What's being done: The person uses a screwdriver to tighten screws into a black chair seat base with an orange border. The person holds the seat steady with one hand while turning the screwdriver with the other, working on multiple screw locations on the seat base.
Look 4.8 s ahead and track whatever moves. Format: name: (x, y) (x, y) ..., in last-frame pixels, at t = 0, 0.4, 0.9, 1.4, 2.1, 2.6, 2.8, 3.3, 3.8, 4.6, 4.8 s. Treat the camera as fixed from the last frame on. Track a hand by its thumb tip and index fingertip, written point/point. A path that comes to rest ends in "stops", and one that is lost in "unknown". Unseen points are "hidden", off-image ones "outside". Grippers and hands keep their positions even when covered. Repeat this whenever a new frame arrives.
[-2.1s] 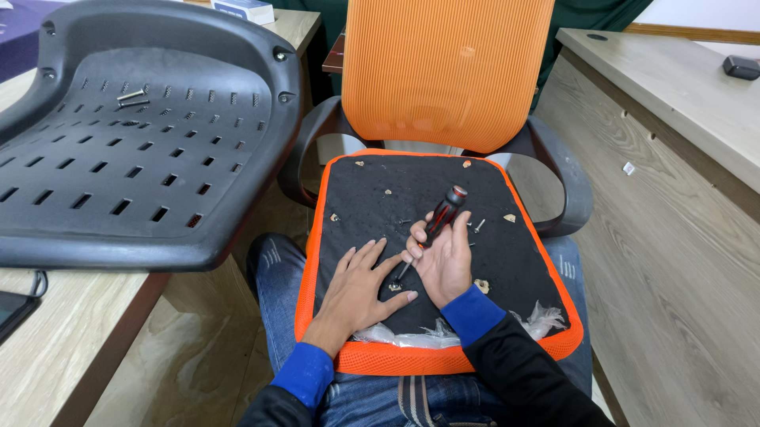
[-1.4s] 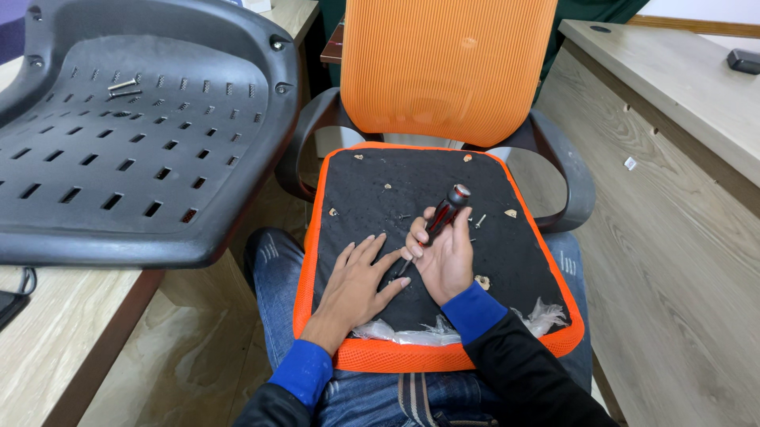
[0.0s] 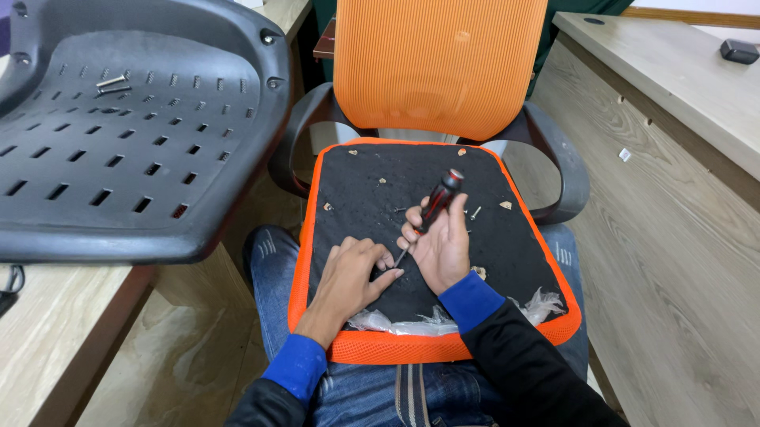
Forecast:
right hand: (468, 200)/(429, 211) (465, 195)/(428, 207) (465, 191)/(424, 208) (452, 190)/(411, 214) (454, 194)/(416, 215) (465, 199)/(424, 208) (460, 198)/(422, 210) (459, 194)/(415, 214) (460, 199)/(424, 210) stops

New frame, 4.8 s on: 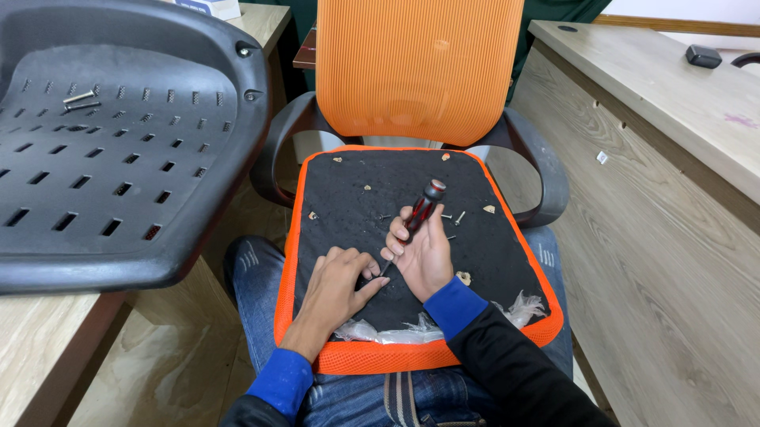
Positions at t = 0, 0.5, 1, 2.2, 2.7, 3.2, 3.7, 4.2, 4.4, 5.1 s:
left hand: (385, 284)/(373, 277) (384, 283)/(372, 274) (400, 299)/(378, 245) (401, 299)/(383, 249) (399, 297)/(382, 248) (374, 281)/(381, 249) (374, 279)/(382, 249) (372, 272)/(382, 250) stops

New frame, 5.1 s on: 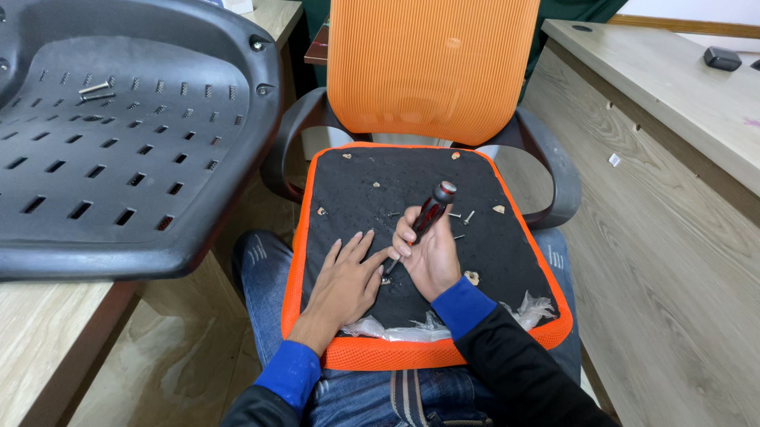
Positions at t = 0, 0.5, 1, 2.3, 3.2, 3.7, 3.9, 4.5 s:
right hand: (453, 200)/(411, 220) (452, 204)/(415, 216) (447, 198)/(414, 218) (446, 205)/(399, 214) (436, 205)/(401, 216) (428, 210)/(395, 221) (431, 209)/(399, 217) (438, 207)/(405, 214)

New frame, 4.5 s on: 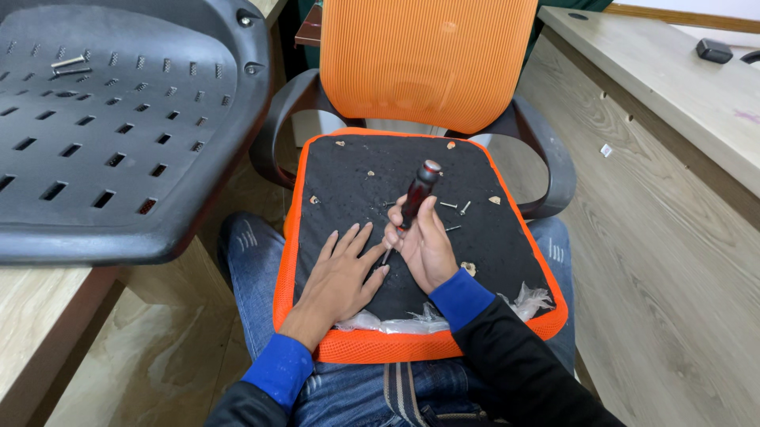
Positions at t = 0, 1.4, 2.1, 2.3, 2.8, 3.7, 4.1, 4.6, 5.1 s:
left hand: (384, 271)/(383, 244) (387, 272)/(375, 262) (370, 247)/(357, 252) (361, 254)/(361, 253) (371, 259)/(365, 256) (378, 254)/(358, 254) (368, 263)/(381, 242) (386, 273)/(381, 260) (386, 273)/(380, 260)
right hand: (436, 198)/(401, 204) (452, 198)/(410, 210) (440, 197)/(409, 206) (443, 193)/(403, 208) (455, 195)/(412, 197) (438, 197)/(408, 201) (440, 199)/(408, 210) (442, 192)/(406, 215) (439, 191)/(403, 215)

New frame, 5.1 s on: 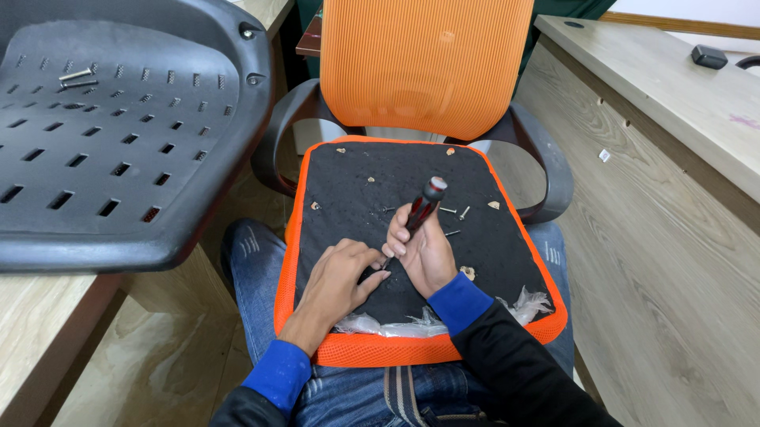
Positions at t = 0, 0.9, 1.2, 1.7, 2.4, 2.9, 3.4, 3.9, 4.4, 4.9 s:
left hand: (386, 277)/(380, 264) (400, 286)/(372, 235) (398, 284)/(373, 236) (397, 286)/(377, 242) stops
right hand: (437, 195)/(402, 219) (450, 202)/(409, 216) (457, 203)/(414, 218) (451, 202)/(410, 217) (456, 201)/(416, 215) (456, 198)/(412, 214) (451, 202)/(411, 212) (447, 202)/(412, 214) (451, 196)/(409, 213) (454, 195)/(415, 210)

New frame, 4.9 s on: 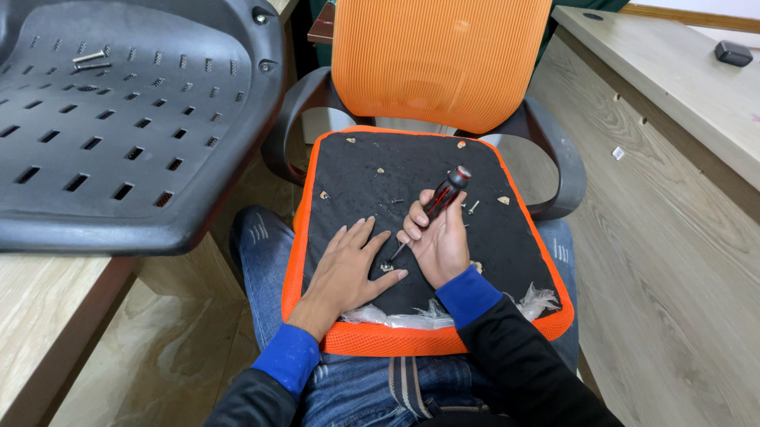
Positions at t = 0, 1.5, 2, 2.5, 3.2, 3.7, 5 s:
left hand: (402, 275)/(385, 232) (392, 263)/(383, 229) (392, 268)/(382, 256) (392, 269)/(380, 257) stops

